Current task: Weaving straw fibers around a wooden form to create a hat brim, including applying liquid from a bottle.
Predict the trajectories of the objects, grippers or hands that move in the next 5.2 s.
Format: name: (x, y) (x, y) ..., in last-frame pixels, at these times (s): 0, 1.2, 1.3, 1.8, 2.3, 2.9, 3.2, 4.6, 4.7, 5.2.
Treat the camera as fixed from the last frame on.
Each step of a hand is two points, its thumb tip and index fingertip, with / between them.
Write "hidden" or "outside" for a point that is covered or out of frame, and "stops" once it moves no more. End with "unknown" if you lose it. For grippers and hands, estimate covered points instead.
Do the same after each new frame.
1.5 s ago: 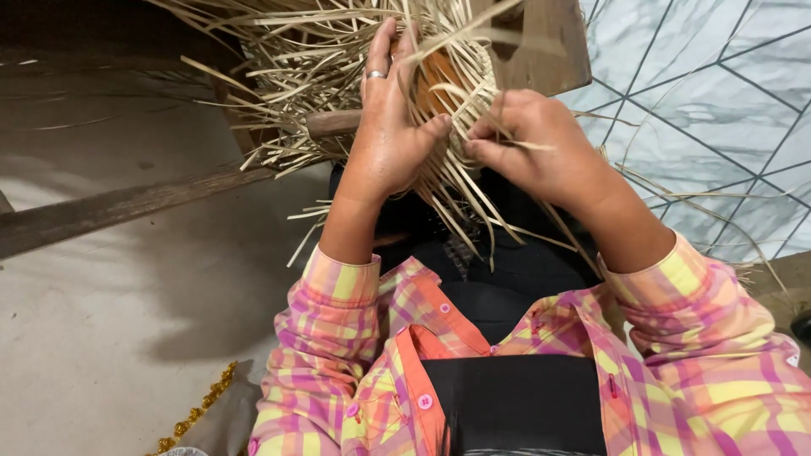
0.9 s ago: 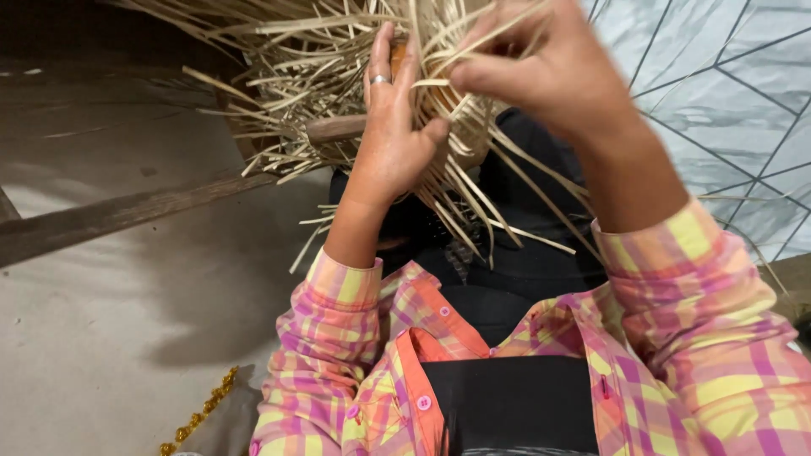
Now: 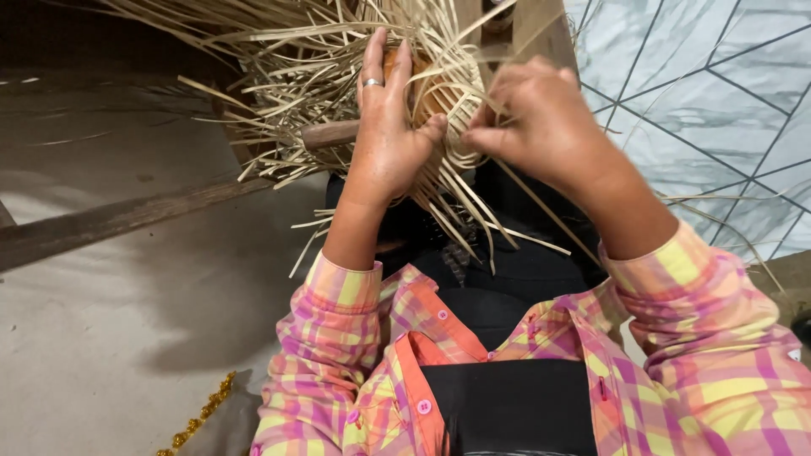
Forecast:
left hand: (437, 120)/(406, 41) (441, 119)/(427, 38) (445, 112)/(423, 44) (449, 112)/(423, 43) (447, 116)/(430, 41) (448, 113)/(447, 33) (459, 102)/(426, 41) (453, 112)/(428, 36) (455, 108)/(430, 40) (445, 111)/(450, 24)
right hand: (474, 133)/(485, 130) (477, 117)/(480, 103) (480, 133)/(478, 121) (480, 132)/(488, 126) (462, 87)/(458, 83) (453, 75)/(456, 62) (481, 125)/(484, 120) (455, 63)/(448, 63) (448, 66)/(443, 64) (462, 81)/(467, 70)

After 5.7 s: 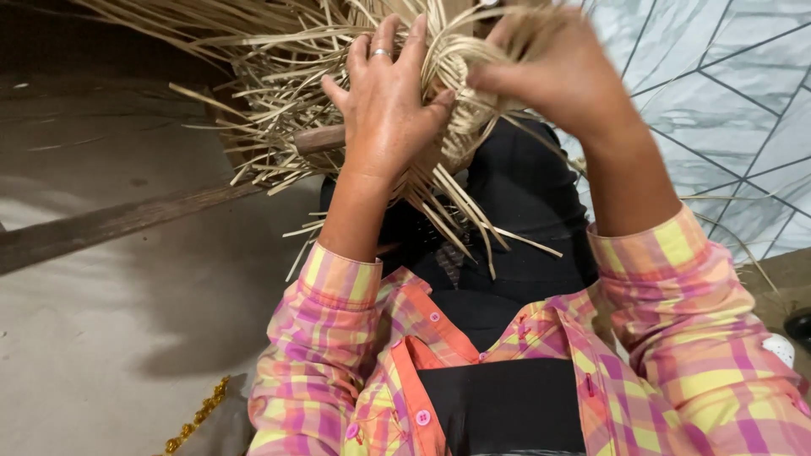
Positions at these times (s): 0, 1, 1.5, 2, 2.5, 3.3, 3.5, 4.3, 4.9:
partly woven straw hat with loose strands: (456, 105) (456, 108) (456, 104) (455, 109) (450, 107) (434, 106) (433, 106) (436, 111) (438, 110)
left hand: (449, 98)/(420, 18) (434, 108)/(433, 31) (450, 93)/(420, 37) (443, 100)/(423, 31) (443, 91)/(445, 33) (354, 17)/(347, 31) (346, 24)/(351, 34) (349, 34)/(356, 37) (328, 34)/(329, 38)
right hand: (475, 87)/(487, 72) (450, 79)/(447, 60) (480, 104)/(481, 93) (478, 87)/(473, 71) (526, 35)/(528, 18) (473, 84)/(471, 81) (444, 60)/(445, 62) (432, 47)/(431, 52) (427, 49)/(430, 51)

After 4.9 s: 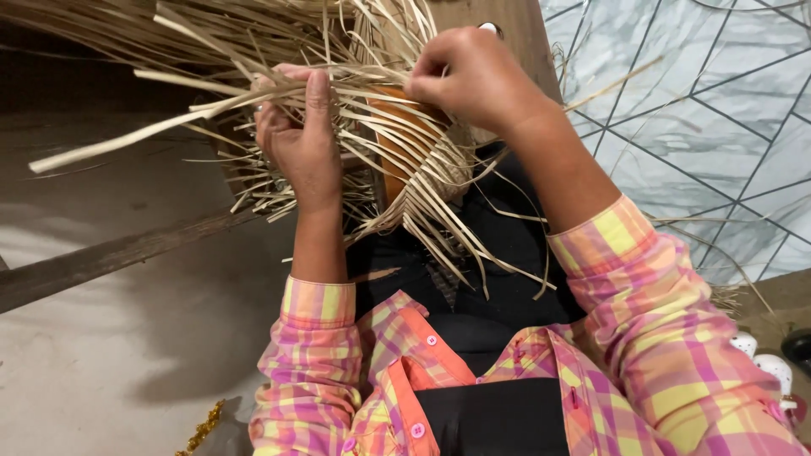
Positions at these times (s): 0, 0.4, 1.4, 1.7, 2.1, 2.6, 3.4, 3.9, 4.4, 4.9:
partly woven straw hat with loose strands: (428, 142) (426, 137) (428, 125) (425, 123) (428, 123) (436, 147) (433, 128) (428, 130) stops
left hand: (320, 75)/(321, 76) (312, 67)/(316, 75) (466, 182)/(468, 135) (466, 171)/(466, 130) (447, 142)/(451, 121) (442, 55)/(442, 55) (451, 144)/(452, 103) (459, 155)/(452, 106) (492, 201)/(488, 150) (502, 232)/(515, 211)
right hand: (417, 83)/(419, 84) outside/(599, 1) (430, 60)/(443, 62) (445, 92)/(448, 83) (452, 119)/(445, 107) (477, 119)/(456, 111) (454, 106)/(453, 102) (516, 123)/(500, 121) (404, 82)/(401, 72) (474, 117)/(474, 109)

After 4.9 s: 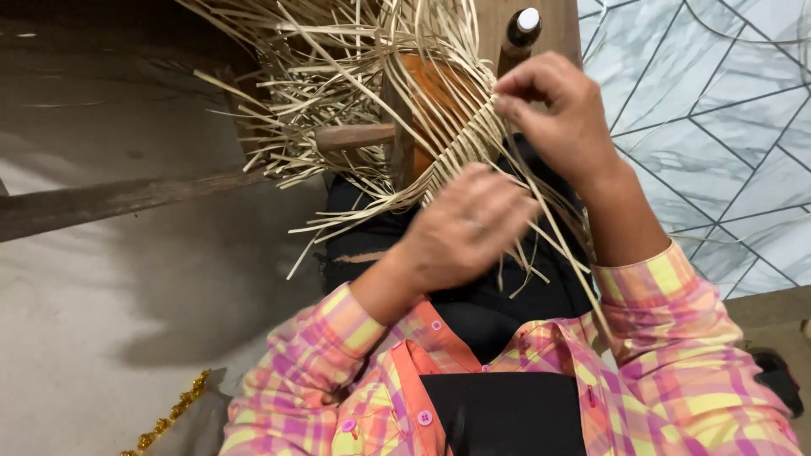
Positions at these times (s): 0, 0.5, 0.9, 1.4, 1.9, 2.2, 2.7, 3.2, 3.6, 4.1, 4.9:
partly woven straw hat with loose strands: (456, 111) (456, 107) (454, 96) (445, 77) (445, 95) (441, 105) (450, 97) (446, 96) (452, 97) (453, 92) (447, 121)
left hand: (517, 220)/(537, 199) (433, 160)/(441, 138) (444, 131)/(424, 129) (458, 154)/(445, 149) (363, 78)/(361, 42) (396, 152)/(371, 144) (372, 182)/(374, 183) (350, 224)/(355, 207) (397, 186)/(392, 166) (413, 176)/(413, 169) (354, 236)/(360, 222)
right hand: (500, 104)/(504, 95) (478, 129)/(479, 118) (460, 153)/(458, 144) (452, 141)/(446, 125) (442, 144)/(448, 139) (445, 144)/(455, 137) (436, 162)/(427, 156) (436, 149)/(429, 146) (439, 148)/(433, 143) (440, 147)/(431, 140) (479, 104)/(473, 95)

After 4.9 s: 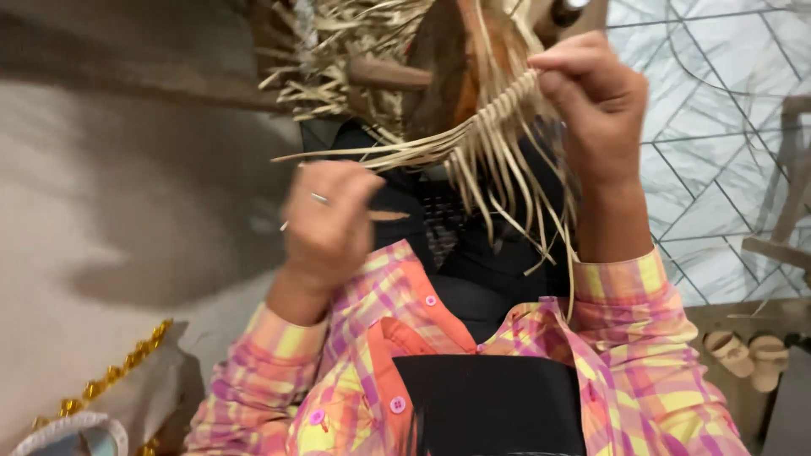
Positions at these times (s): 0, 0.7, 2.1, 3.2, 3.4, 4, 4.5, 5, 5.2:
small brown bottle with white cap: (563, 15) (563, 15) (563, 15) (627, 29) (658, 82) (649, 77) (628, 44) (654, 59) (609, 48)
partly woven straw hat with loose strands: (497, 89) (512, 56) (558, 46) (521, 99) (509, 103) (500, 122) (510, 130) stops
left hand: (365, 194)/(377, 178) (534, 103)/(545, 48) (494, 137)/(602, 91) (591, 48)/(576, 56) (575, 41)/(563, 28) (547, 52)/(508, 57) (547, 65)/(520, 57) (550, 58)/(524, 64) (537, 57)/(522, 67)
right hand: (538, 78)/(536, 66) (583, 83)/(589, 63) (564, 49)/(623, 3) (624, 32)/(636, 31) (677, 63)/(680, 49) (707, 33)/(674, 37) outside (727, 12)/(686, 0) (679, 3)/outside

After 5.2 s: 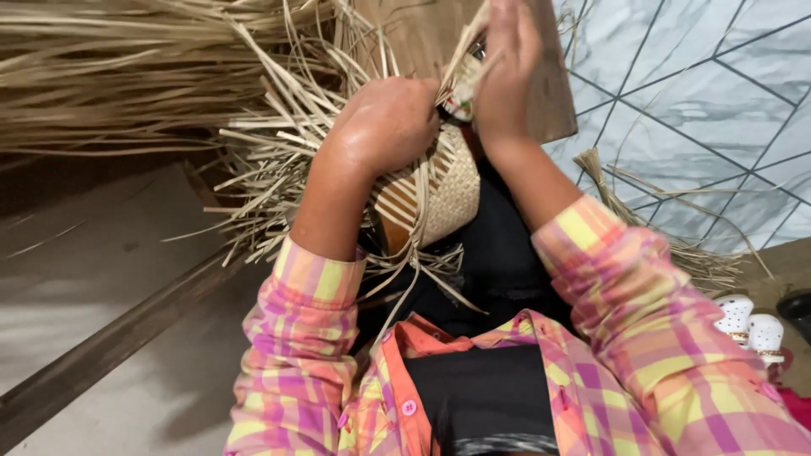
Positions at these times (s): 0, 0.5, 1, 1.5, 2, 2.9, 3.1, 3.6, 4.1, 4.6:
small brown bottle with white cap: (468, 84) (462, 75) (455, 77) (476, 122) (465, 88) (465, 119) (480, 152) (470, 141) (463, 119) (499, 139)
partly woven straw hat with loose strands: (430, 181) (438, 181) (432, 182) (434, 182) (434, 181) (427, 171) (428, 169) (427, 167) stops
left hand: (419, 115)/(415, 125) (419, 107)/(425, 100) (404, 122)/(409, 130) (416, 125)/(418, 127) (408, 116)/(416, 123) (405, 108)/(414, 108) (418, 107)/(419, 101) (416, 103)/(411, 97) (409, 95)/(420, 75) (402, 90)/(411, 75)
right hand: (506, 16)/(481, 18) (470, 19)/outside (475, 5)/(468, 36) (517, 67)/(479, 80) (499, 19)/(462, 49) (492, 59)/(471, 70) (507, 101)/(485, 114) (502, 90)/(480, 105) (499, 61)/(470, 74) (556, 83)/(519, 99)

